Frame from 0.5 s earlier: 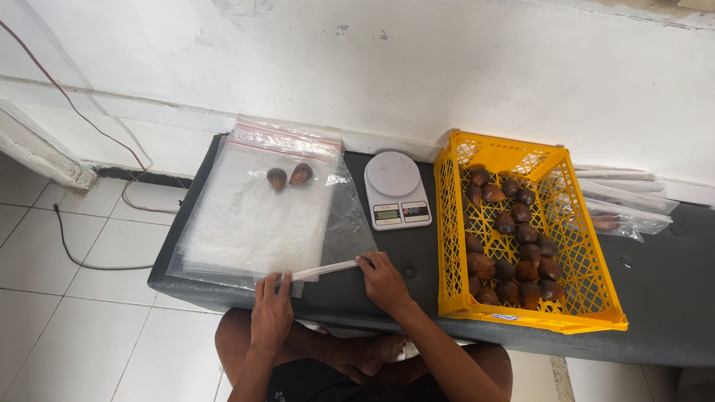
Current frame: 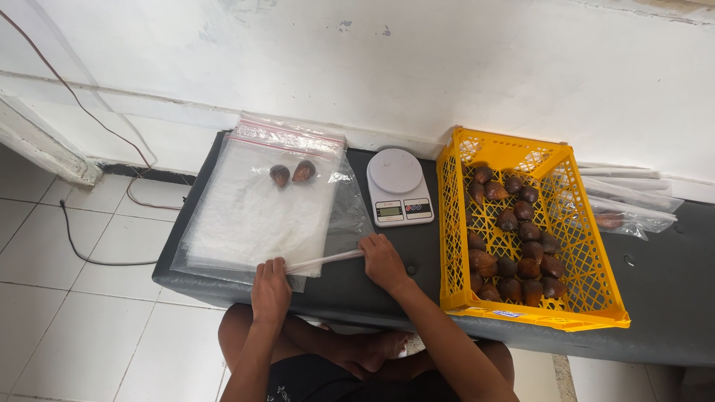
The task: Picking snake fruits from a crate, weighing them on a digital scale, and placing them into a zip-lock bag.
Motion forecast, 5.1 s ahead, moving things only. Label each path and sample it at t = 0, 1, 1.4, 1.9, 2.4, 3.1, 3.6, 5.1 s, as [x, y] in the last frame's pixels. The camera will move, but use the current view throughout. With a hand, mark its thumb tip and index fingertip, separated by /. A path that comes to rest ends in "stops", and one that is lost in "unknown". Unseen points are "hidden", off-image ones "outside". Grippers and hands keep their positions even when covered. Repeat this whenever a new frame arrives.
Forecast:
left hand: [281, 269]/[281, 264] [280, 265]/[282, 257] [282, 268]/[282, 254] [280, 253]/[279, 252] [285, 250]/[277, 251] [287, 247]/[290, 238] [288, 247]/[286, 242] [283, 248]/[283, 241]
right hand: [363, 247]/[360, 249] [362, 247]/[357, 242] [363, 250]/[357, 240] [356, 238]/[350, 239] [365, 233]/[356, 233] [357, 231]/[347, 229] stops

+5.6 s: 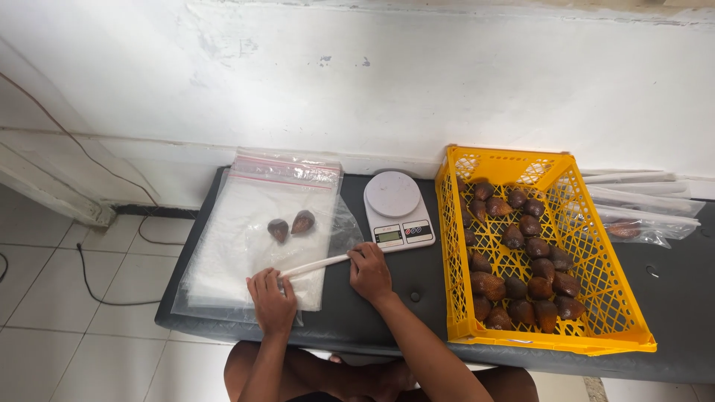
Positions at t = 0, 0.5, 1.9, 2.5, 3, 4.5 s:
clear zip-lock bag with two snake fruits: [302, 240] [302, 241] [302, 255] [298, 256] [297, 253] [314, 242]
left hand: [286, 280]/[278, 272] [284, 281]/[281, 273] [281, 278]/[282, 273] [286, 283]/[282, 273] [276, 282]/[279, 266] [283, 253]/[266, 240]
right hand: [354, 261]/[348, 254] [353, 261]/[350, 255] [337, 262]/[340, 257] [327, 262]/[325, 259] [329, 251]/[322, 252] [307, 252]/[307, 248]

